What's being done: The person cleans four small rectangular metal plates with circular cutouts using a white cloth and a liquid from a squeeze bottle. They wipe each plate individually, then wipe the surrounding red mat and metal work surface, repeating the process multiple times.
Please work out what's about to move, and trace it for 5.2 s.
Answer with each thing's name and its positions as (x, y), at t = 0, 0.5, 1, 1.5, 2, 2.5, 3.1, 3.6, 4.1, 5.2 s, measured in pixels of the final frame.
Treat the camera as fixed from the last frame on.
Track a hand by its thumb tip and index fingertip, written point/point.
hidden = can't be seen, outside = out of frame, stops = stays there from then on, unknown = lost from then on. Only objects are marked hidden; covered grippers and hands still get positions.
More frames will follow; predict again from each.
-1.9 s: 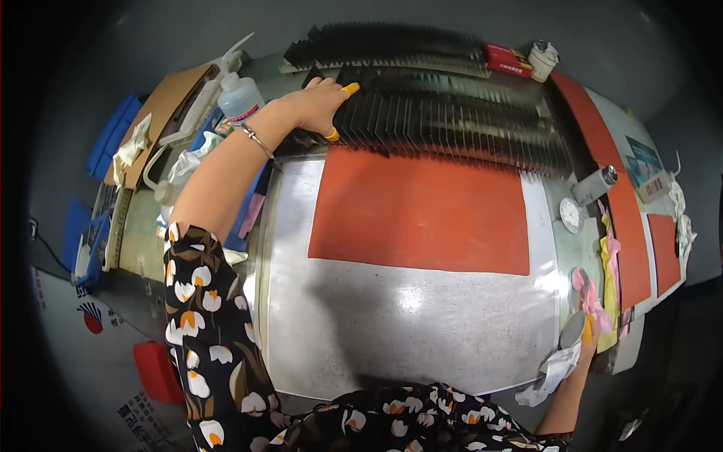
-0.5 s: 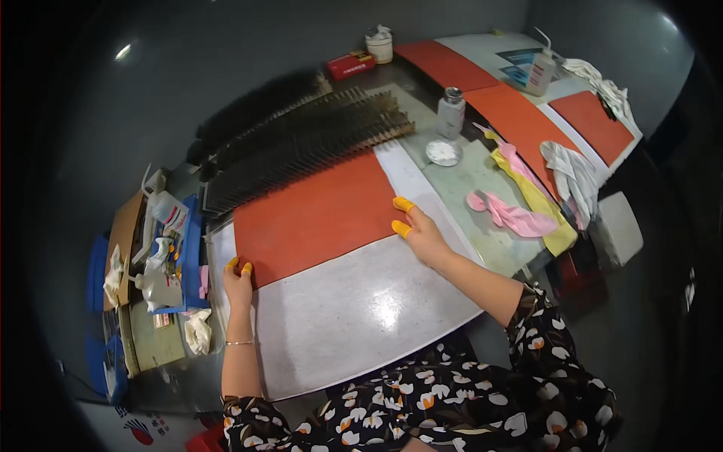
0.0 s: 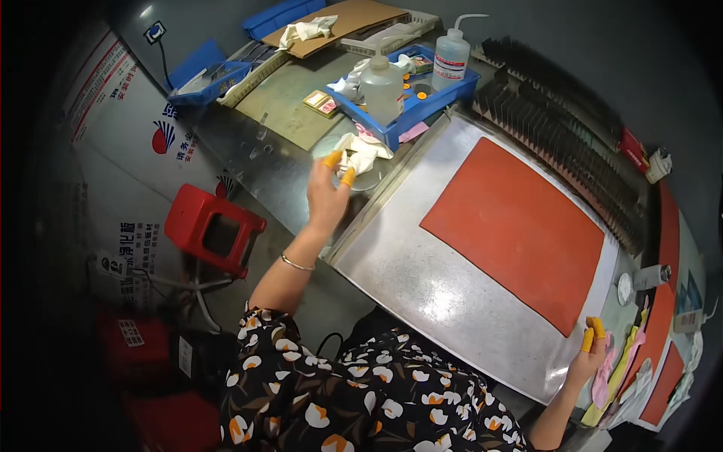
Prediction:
cream-white wiping cloth: (360, 151) (458, 270) (521, 304) (563, 328) (567, 361) (674, 309) (667, 275) (554, 313) (516, 300) (515, 295)
small metal plate with circular cutouts: hidden hidden hidden hidden hidden (643, 161) (563, 260) (520, 298) (498, 299) (498, 320)
left hand: (357, 175)/(347, 156) (465, 242)/(458, 239) (527, 280)/(530, 282) (554, 334)/(555, 329) (633, 169)/(630, 163) (648, 153)/(643, 154) (566, 232)/(579, 244) (516, 321)/(539, 304) (504, 323)/(514, 318) (515, 331)/(520, 333)
right hand: (586, 330)/(591, 318) (481, 274)/(498, 245) (554, 311)/(539, 304) (586, 337)/(584, 318) (565, 363)/(573, 354) (661, 328)/(664, 318) (663, 287)/(666, 280) (557, 328)/(562, 317) (532, 327)/(530, 308) (535, 327)/(529, 314)

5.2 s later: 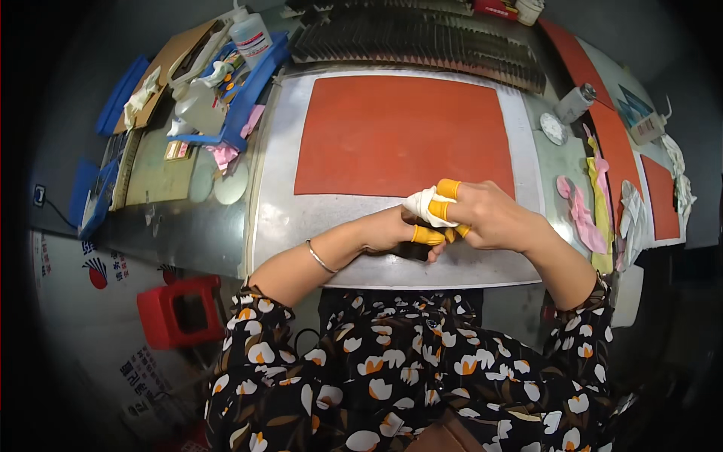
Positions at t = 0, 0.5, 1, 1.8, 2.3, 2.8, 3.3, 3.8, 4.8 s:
cream-white wiping cloth: (426, 206) (465, 227) (501, 215) (426, 179) (382, 186) (479, 197) (477, 211) (510, 212) (494, 200)
small metal plate with circular cutouts: (413, 243) (390, 208) (372, 163) (366, 159) (373, 157) (335, 156) hidden hidden (339, 151)
small metal plate with circular cutouts: hidden hidden hidden hidden hidden hidden hidden (509, 12) (432, 211)
left hand: (438, 244)/(448, 241) (404, 197)/(427, 203) (362, 129)/(388, 146) (338, 150)/(370, 142) (344, 155)/(379, 143) (329, 136)/(320, 134) (493, 22)/(486, 17) (502, 2)/(497, 8) (440, 237)/(455, 203)
right hand: (460, 227)/(443, 218) (487, 230)/(470, 219) (503, 222)/(495, 212) (434, 202)/(426, 181) (400, 203)/(388, 189) (481, 204)/(474, 194) (481, 221)/(476, 207) (505, 206)/(497, 203) (501, 205)/(491, 191)

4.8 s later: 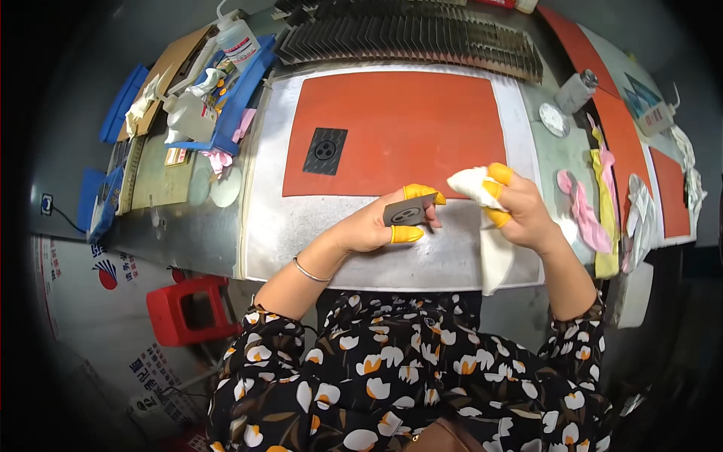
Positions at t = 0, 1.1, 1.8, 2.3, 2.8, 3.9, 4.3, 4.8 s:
cream-white wiping cloth: (481, 198) (405, 211) (452, 186) (469, 210) (485, 207) (513, 200) (455, 207) (401, 225)
small metal plate with circular cutouts: (409, 211) hidden (372, 219) (373, 146) stops
small metal plate with circular cutouts: hidden hidden hidden hidden hidden (414, 178) (398, 246) (389, 255)
left hand: (422, 237)/(439, 201) (411, 234)/(421, 219) (393, 219)/(409, 217) (378, 138)/(384, 140) (399, 66)/(398, 50) (403, 134)/(438, 145) (407, 241)/(428, 233) (415, 257)/(426, 252)
right hand: (489, 202)/(477, 188) (431, 228)/(425, 220) (453, 206)/(447, 194) (477, 218)/(472, 213) (482, 205)/(482, 202) (509, 183)/(498, 180) (464, 227)/(457, 219) (431, 245)/(422, 236)

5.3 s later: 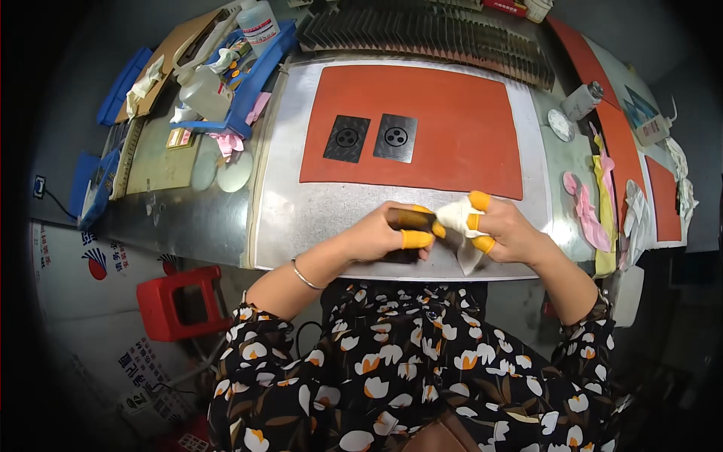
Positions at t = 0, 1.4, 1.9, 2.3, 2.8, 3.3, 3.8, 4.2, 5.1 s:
cream-white wiping cloth: (459, 221) (514, 197) (516, 198) (519, 201) (463, 225) (421, 235) (465, 228) (492, 232) (235, 194)
small metal plate with circular cutouts: (409, 229) (441, 146) stops
small metal plate with circular cutouts: hidden hidden (497, 4) (424, 207) (412, 234) (413, 234) (413, 234) (475, 136) (495, 138)
left hand: (430, 239)/(438, 237) (488, 2)/outside outside (428, 182)/(449, 182) (429, 254)/(438, 248) (430, 256)/(441, 250) (433, 232)/(441, 229) (480, 126)/(466, 106) (237, 192)/(223, 169)
right hand: (471, 238)/(461, 229) (504, 206)/(500, 193) (504, 200)/(501, 190) (511, 206)/(505, 194) (468, 243)/(462, 231) (450, 256)/(445, 243) (475, 246)/(468, 233) (490, 228)/(489, 217) (571, 175)/(581, 164)

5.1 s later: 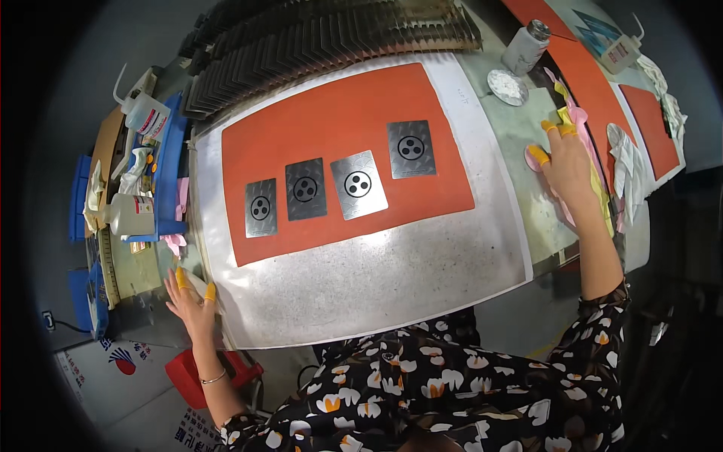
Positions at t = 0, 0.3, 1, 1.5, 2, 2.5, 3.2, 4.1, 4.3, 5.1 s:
pink cloth: (550, 181) (548, 178) (523, 228) (584, 168) (595, 42) (607, 79) (576, 129) (516, 154) (505, 160) (499, 178)
left hand: (200, 283)/(179, 269) (265, 246)/(244, 219) (459, 206)/(470, 230) (416, 201)/(401, 156) (411, 192)/(395, 133) (344, 205)/(326, 155) (313, 243)/(300, 214) (217, 245)/(211, 231) (221, 240)/(216, 226) (225, 236)/(221, 221)
right hand: (536, 148)/(545, 130) (536, 152)/(540, 145) (463, 229)/(466, 212) (587, 99)/(579, 93) (546, 30)/(543, 23) (567, 82)/(566, 76) (527, 97)/(529, 96) (437, 162)/(441, 157) (430, 175)/(430, 171) (416, 193)/(417, 189)

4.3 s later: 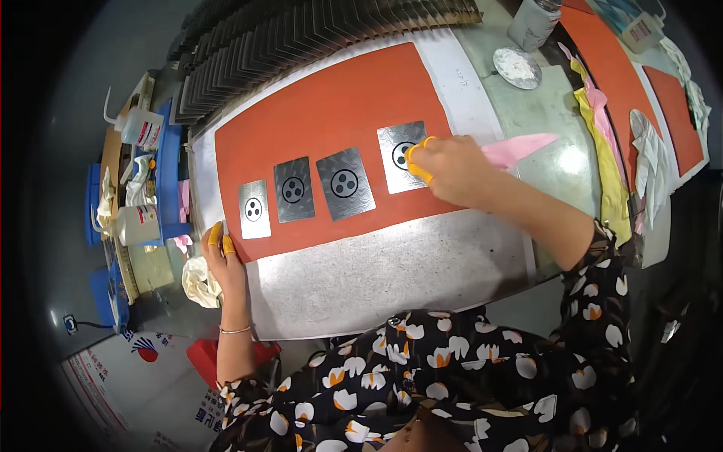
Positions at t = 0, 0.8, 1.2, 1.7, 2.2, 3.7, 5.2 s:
pink cloth: (511, 150) (502, 173) (513, 146) (525, 145) (494, 134) (593, 110) (507, 131)
right hand: (427, 169)/(426, 164) (410, 189)/(411, 185) (419, 159)/(422, 153) (408, 137)/(407, 132) (393, 130)/(396, 127) (535, 79)/(541, 76) (411, 147)/(412, 144)

